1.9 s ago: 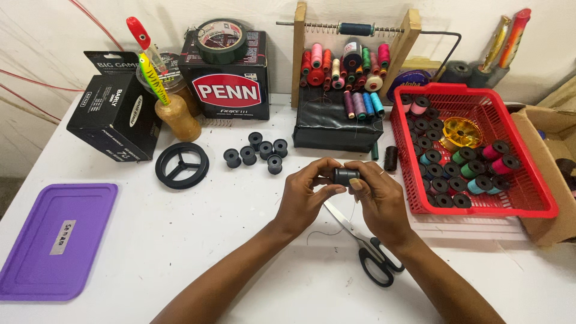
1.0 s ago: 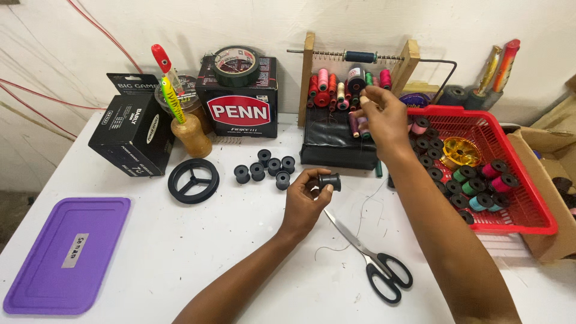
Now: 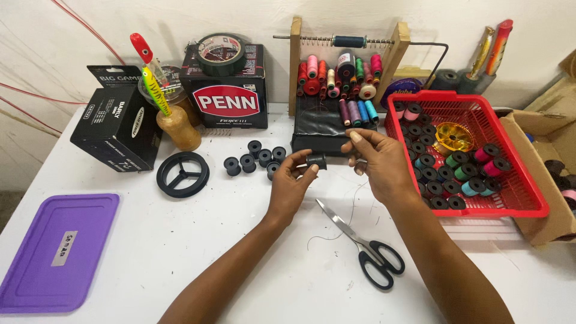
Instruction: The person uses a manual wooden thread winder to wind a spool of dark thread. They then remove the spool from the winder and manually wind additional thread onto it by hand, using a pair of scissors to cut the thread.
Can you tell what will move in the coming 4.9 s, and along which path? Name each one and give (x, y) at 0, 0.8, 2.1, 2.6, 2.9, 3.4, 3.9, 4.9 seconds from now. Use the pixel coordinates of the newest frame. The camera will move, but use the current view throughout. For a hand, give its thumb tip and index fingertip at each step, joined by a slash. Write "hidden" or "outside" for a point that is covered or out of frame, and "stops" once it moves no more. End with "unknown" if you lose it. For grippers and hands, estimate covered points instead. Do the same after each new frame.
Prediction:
black spool of dark thread: (316, 162) (358, 179) (359, 185) (350, 191) (346, 186) (345, 184) (344, 183) (341, 180)
left hand: (317, 167)/(310, 151) (355, 185)/(350, 167) (355, 183)/(354, 175) (348, 191)/(346, 179) (346, 190)/(343, 175) (342, 193)/(344, 169) (339, 195)/(337, 166) (339, 190)/(337, 169)
right hand: (352, 135)/(347, 131) (355, 199)/(350, 195) (359, 193)/(355, 195) (359, 175)/(355, 172) (362, 161)/(357, 171) (355, 161)/(347, 175) (360, 157)/(350, 170) (346, 176)/(349, 172)

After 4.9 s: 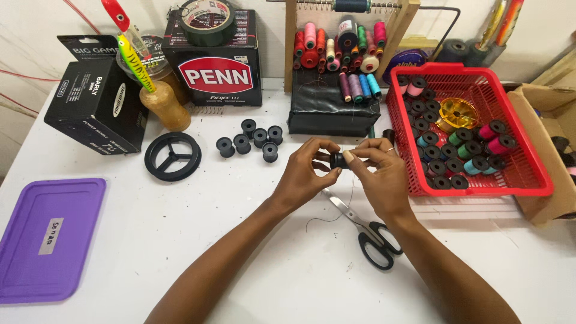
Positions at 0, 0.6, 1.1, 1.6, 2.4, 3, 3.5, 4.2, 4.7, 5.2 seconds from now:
left hand: (338, 171)/(336, 149) (339, 164)/(340, 144) (342, 163)/(342, 140) (348, 167)/(348, 144) (339, 167)/(342, 134) (337, 163)/(335, 140) (336, 159)/(334, 141) (336, 164)/(332, 139) (338, 168)/(336, 140) (336, 162)/(333, 144)
right hand: (346, 155)/(349, 151) (344, 167)/(344, 164) (355, 161)/(357, 149) (338, 168)/(361, 152) (367, 149)/(354, 141) (353, 156)/(352, 143) (350, 162)/(354, 143) (346, 165)/(351, 142) (350, 160)/(349, 145) (346, 168)/(350, 142)

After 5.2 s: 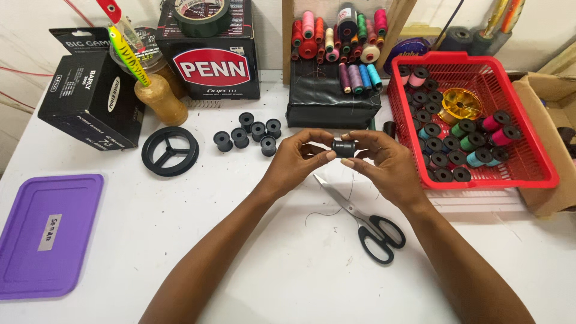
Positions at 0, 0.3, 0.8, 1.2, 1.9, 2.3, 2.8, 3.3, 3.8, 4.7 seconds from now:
left hand: (335, 156)/(332, 137) (337, 160)/(333, 136) (338, 162)/(334, 137) (337, 159)/(334, 140) (339, 159)/(338, 151) stops
right hand: (345, 162)/(350, 134) (352, 152)/(350, 137) (352, 154)/(353, 134) (350, 162)/(354, 136) (361, 147)/(358, 132) (351, 164)/(354, 139) (358, 148)/(353, 138) (352, 164)/(356, 134) (354, 163)/(355, 139) (359, 166)/(360, 140)

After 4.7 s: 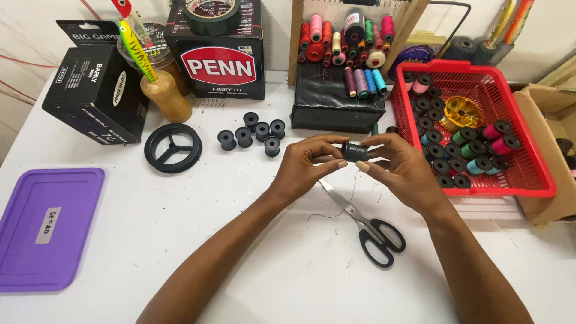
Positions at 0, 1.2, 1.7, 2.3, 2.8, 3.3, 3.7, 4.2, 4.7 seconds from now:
black spool of dark thread: (355, 152) (355, 154) (360, 160) (356, 162) (348, 156) (331, 139) (330, 144) (335, 172) (343, 184)
left hand: (346, 164)/(344, 158) (347, 164)/(344, 155) (350, 168)/(350, 158) (346, 170)/(345, 161) (335, 163)/(335, 155) (324, 147)/(320, 142) (327, 156)/(319, 137) (331, 181)/(328, 159) (332, 192)/(334, 170)
right hand: (362, 170)/(364, 144) (361, 169)/(363, 143) (367, 158)/(365, 138) (377, 130)/(366, 115) (342, 123)/(339, 120) (323, 159)/(322, 158) (328, 175)/(325, 169) (338, 164)/(342, 169) (346, 124)/(353, 120)

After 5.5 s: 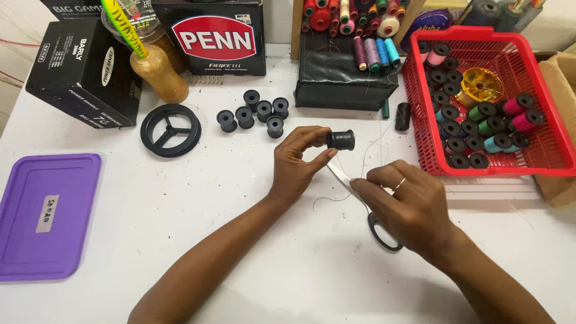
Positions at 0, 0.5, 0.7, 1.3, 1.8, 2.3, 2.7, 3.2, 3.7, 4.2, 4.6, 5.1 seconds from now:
black spool of dark thread: (340, 140) (343, 155) (346, 160) (344, 155) (338, 142) (343, 154) (334, 139) (337, 147) (342, 154) (332, 141) (345, 158) (333, 139)
left hand: (336, 151)/(328, 129) (337, 166)/(332, 143) (340, 169)/(336, 146) (339, 163)/(333, 141) (334, 151)/(325, 131) (338, 163)/(333, 141) (329, 148)/(322, 129) (333, 155)/(327, 136) (337, 162)/(330, 141) (328, 150)/(320, 131) (341, 167)/(334, 145) (329, 150)/(320, 130)
right hand: (360, 181)/(356, 185) (353, 99)/(358, 99) (348, 107)/(352, 108) (345, 131)/(345, 132) (348, 188)/(344, 187) (349, 114)/(350, 115) (336, 149)/(334, 153) (356, 173)/(356, 176) (340, 113)/(345, 113) (341, 178)/(340, 178) (350, 127)/(354, 129) (331, 158)/(329, 161)

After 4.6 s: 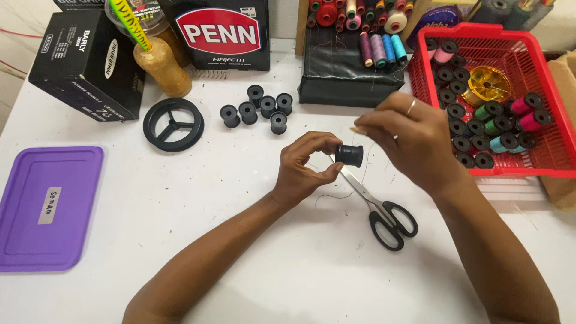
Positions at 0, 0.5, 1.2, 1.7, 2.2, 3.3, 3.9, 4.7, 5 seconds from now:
black spool of dark thread: (349, 155) (337, 136) (357, 160) (344, 142) (356, 164) (347, 149) (345, 153) (352, 161) (347, 155)
left hand: (345, 163)/(339, 141) (333, 146)/(325, 126) (349, 169)/(345, 145) (338, 150)/(332, 130) (348, 170)/(345, 152) (342, 158)/(337, 138) (341, 163)/(335, 142) (346, 169)/(341, 148) (342, 165)/(334, 144)
right hand: (356, 123)/(359, 125) (335, 155)/(333, 157) (355, 115)/(356, 115) (346, 184)/(343, 179) (368, 113)/(376, 108) (364, 167)/(363, 167) (347, 129)/(344, 132) (357, 116)/(359, 118) (343, 134)/(338, 136)

